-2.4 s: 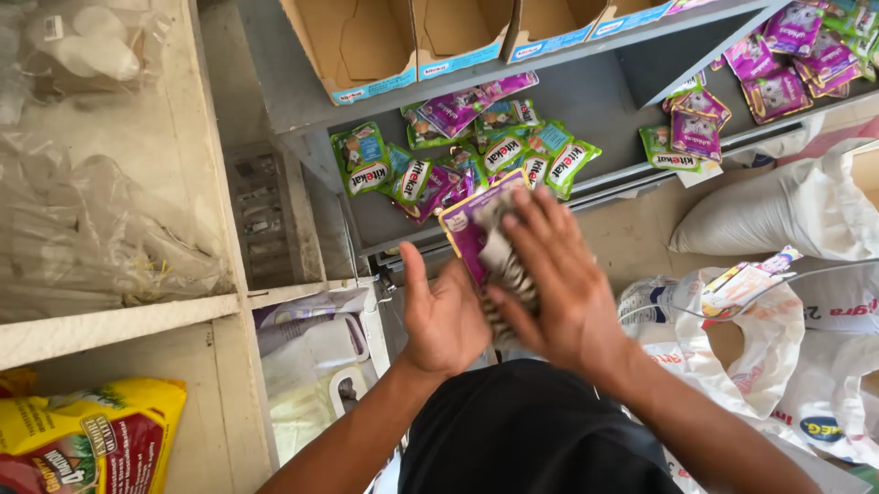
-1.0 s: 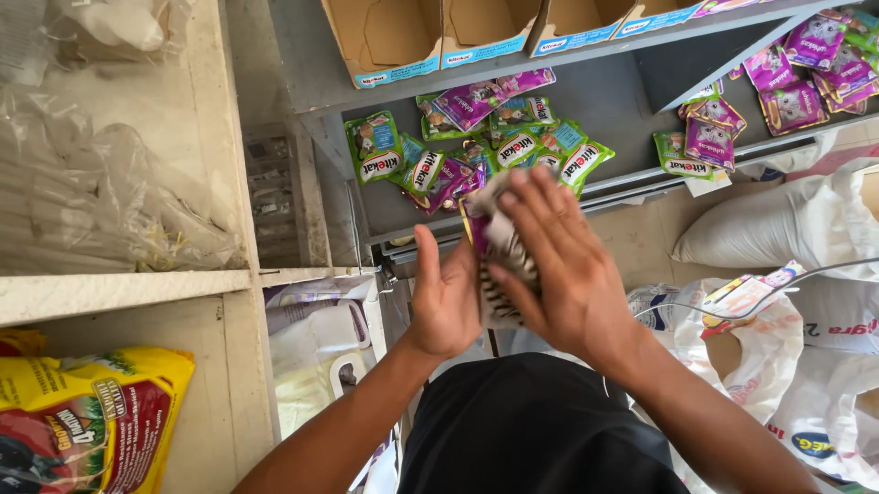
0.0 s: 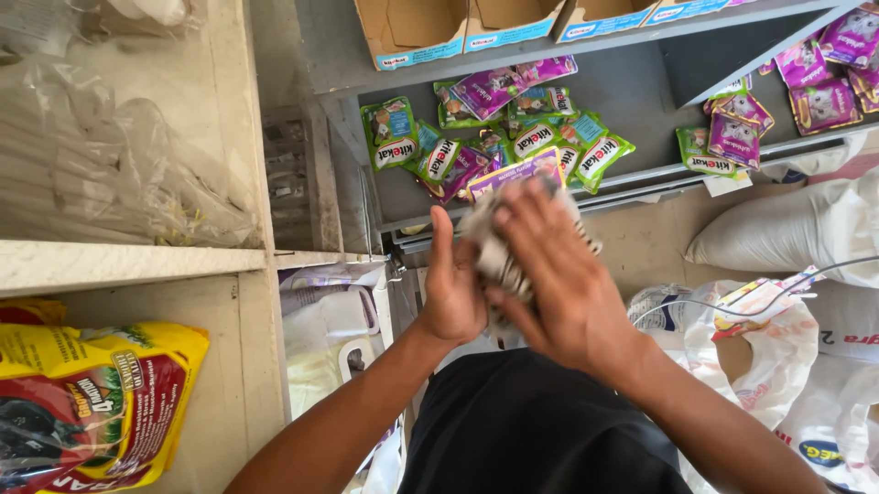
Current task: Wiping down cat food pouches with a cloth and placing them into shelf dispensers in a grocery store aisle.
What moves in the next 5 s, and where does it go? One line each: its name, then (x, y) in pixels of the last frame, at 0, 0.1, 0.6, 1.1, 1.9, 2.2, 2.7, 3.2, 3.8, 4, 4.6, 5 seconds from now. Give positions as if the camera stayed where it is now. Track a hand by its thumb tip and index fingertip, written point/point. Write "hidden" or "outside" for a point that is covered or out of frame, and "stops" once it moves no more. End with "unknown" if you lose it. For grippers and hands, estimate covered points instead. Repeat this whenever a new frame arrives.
purple Whiskas cat food pouch: (523, 213) (526, 211) (521, 217) (513, 224) (506, 206) (504, 203) (509, 204) (512, 210) hidden hidden hidden hidden
striped cloth: (511, 258) (506, 262) (508, 281) (516, 255) (528, 247) (505, 242) (495, 254) (510, 254) (510, 224) (499, 223) stops
left hand: (435, 217)/(517, 211) (440, 214)/(510, 203) (438, 216)/(517, 222) (442, 218)/(527, 194) (422, 204)/(524, 185) (422, 200)/(517, 175) (417, 205)/(496, 193) (424, 209)/(506, 205) (449, 215)/(479, 187) (438, 217)/(467, 185) stops
right hand: (488, 293)/(499, 213) (486, 303)/(489, 223) (491, 320)/(498, 239) (502, 265)/(523, 192) (514, 271)/(526, 202) (487, 260)/(502, 184) (476, 281)/(477, 208) (478, 281)/(490, 203) (582, 243)/(580, 234) (537, 339)/(533, 339) (542, 371)/(537, 361) (531, 370)/(534, 369)

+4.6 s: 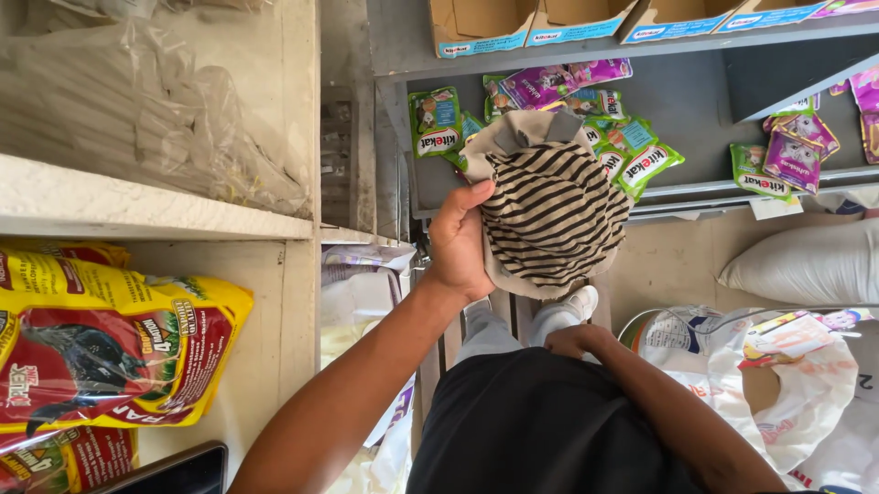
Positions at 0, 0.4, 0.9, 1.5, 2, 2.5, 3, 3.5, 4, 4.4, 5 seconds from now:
purple Whiskas cat food pouch: hidden hidden hidden hidden hidden hidden hidden hidden (584, 210) (564, 212) (562, 215)
striped cloth: (547, 206) (550, 209) (552, 212) (550, 212) (579, 247) (574, 239) (569, 239) (564, 237) (561, 245) (581, 239) (572, 240)
left hand: (486, 189)/(517, 158) (490, 193)/(522, 163) (491, 196)/(522, 164) (488, 197)/(519, 166) (517, 225)/(557, 200) (509, 218)/(547, 192) (506, 217)/(546, 194) (501, 201)/(556, 180) (485, 193)/(573, 191) (481, 194)/(594, 187) (486, 193)/(590, 191)
right hand: (562, 372)/(557, 362) (551, 370)/(554, 369) (561, 371)/(551, 361) (534, 368)/(555, 369) (545, 369)/(545, 362) (536, 362)/(544, 362) (572, 239)/(564, 230) (529, 272)/(564, 174) (526, 292)/(540, 216) (570, 246)/(607, 174) (552, 263)/(576, 191)

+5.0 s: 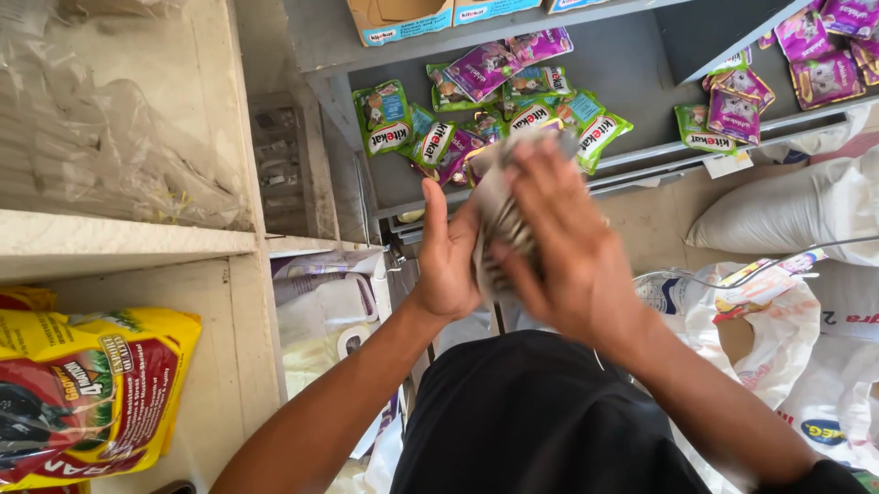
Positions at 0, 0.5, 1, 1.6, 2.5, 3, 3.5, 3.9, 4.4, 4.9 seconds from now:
purple Whiskas cat food pouch: (505, 199) (508, 198) (519, 189) (489, 185) (486, 175) (492, 178) (500, 175) (490, 168) (492, 168) (499, 173)
striped cloth: (514, 222) (524, 227) (508, 234) (511, 210) (525, 231) (555, 243) (529, 263) (540, 245) (551, 233) (519, 261)
left hand: (427, 187)/(530, 172) (428, 192)/(533, 175) (438, 192)/(513, 175) (416, 180)/(519, 167) (452, 175)/(507, 156) (441, 171)/(516, 148) (440, 179)/(501, 153) (436, 164)/(500, 142) (440, 165)/(507, 139) (444, 167)/(517, 154)
right hand: (500, 248)/(509, 173) (517, 231)/(533, 159) (493, 266)/(495, 195) (505, 216)/(518, 152) (516, 258)/(526, 190) (532, 290)/(536, 220) (522, 316)/(516, 246) (532, 291)/(524, 223) (530, 274)/(537, 206) (521, 309)/(506, 242)

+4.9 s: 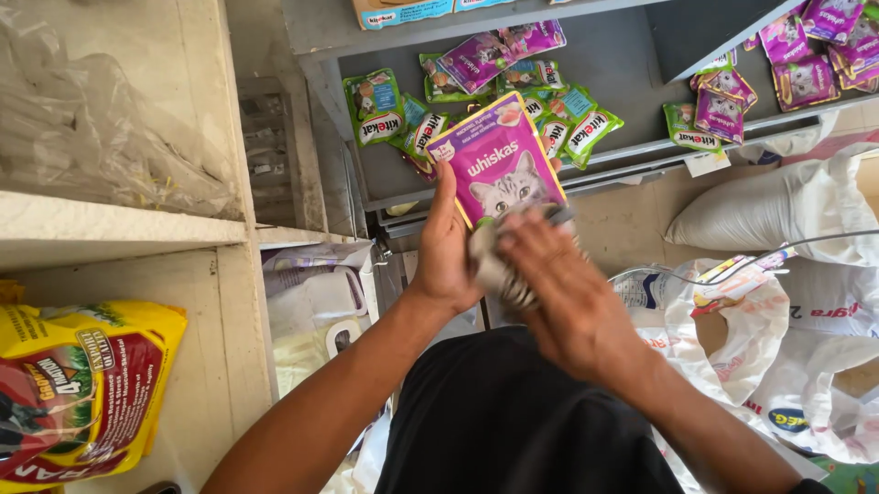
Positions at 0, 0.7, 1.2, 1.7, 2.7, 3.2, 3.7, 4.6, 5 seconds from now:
purple Whiskas cat food pouch: (499, 172) (512, 182) (522, 185) (531, 188) (528, 185) (527, 184) (512, 200) (515, 179) (529, 197)
striped cloth: (516, 261) (535, 234) (528, 221) (519, 223) (527, 227) (518, 226) (537, 210) (536, 207) (593, 218)
left hand: (443, 164)/(517, 153) (428, 166)/(525, 176) (449, 190)/(548, 204) (424, 181)/(525, 173) (438, 187)/(537, 206) (419, 177)/(522, 171) (416, 165)/(539, 148) (438, 179)/(545, 155) (496, 172)/(463, 135)
right hand: (517, 308)/(504, 241) (524, 272)/(529, 210) (505, 244)/(516, 173) (486, 267)/(494, 207) (504, 247)/(511, 175) (487, 257)/(493, 193) (518, 219)/(533, 152) (505, 237)/(533, 150) (569, 210)/(570, 212)

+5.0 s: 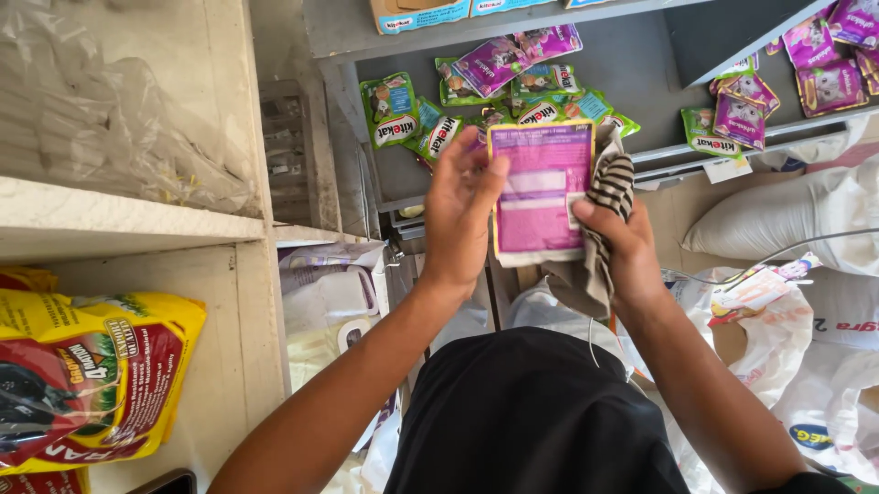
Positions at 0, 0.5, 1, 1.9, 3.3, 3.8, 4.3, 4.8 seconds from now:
purple Whiskas cat food pouch: (540, 191) (510, 177) (516, 180) (518, 180) (524, 184) (505, 171) (479, 165) (480, 167)
striped cloth: (604, 213) (623, 200) (533, 208) (524, 204) (534, 228) (525, 239) (513, 259) (518, 266)
left hand: (506, 165)/(474, 128) (411, 150)/(516, 104) (445, 169)/(542, 161) (449, 173)/(543, 185) (458, 175)/(531, 152) (440, 169)/(522, 145) (433, 154)/(504, 114) (421, 155)/(504, 118)
right hand: (580, 204)/(581, 207) (618, 227)/(650, 172) (516, 231)/(525, 153) (503, 232)/(521, 154) (518, 253)/(543, 166) (519, 242)/(531, 179) (511, 296)/(497, 236) (498, 307)/(498, 238)

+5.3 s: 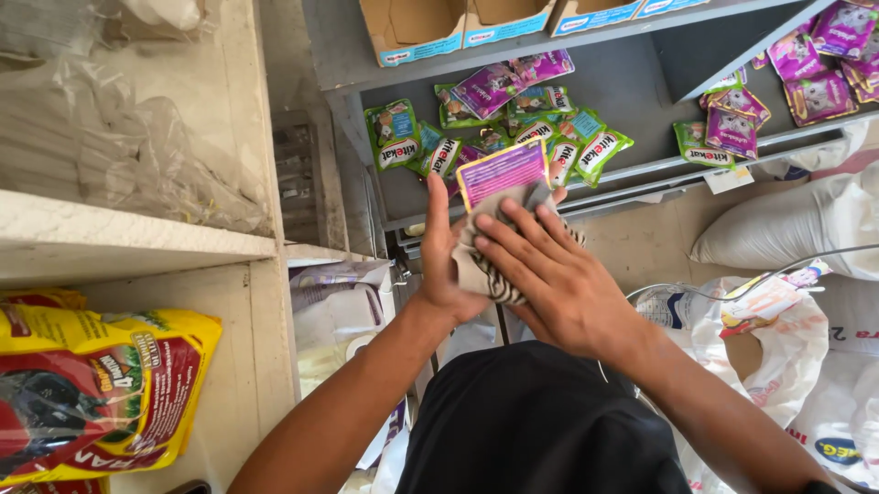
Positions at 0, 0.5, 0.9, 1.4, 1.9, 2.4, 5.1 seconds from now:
purple Whiskas cat food pouch: (508, 199) (488, 210) (514, 201) (654, 105) (818, 19) outside hidden
striped cloth: (505, 250) (515, 216) (545, 202) (707, 140) (837, 101) outside outside
left hand: (427, 179)/(544, 182) (426, 179)/(520, 167) (455, 176)/(545, 158) (560, 131)/(636, 96) outside outside unknown
right hand: (505, 302)/(482, 237) (501, 226)/(512, 150) (532, 215)/(537, 139) (685, 144)/(687, 77) (812, 125)/(811, 92) outside outside

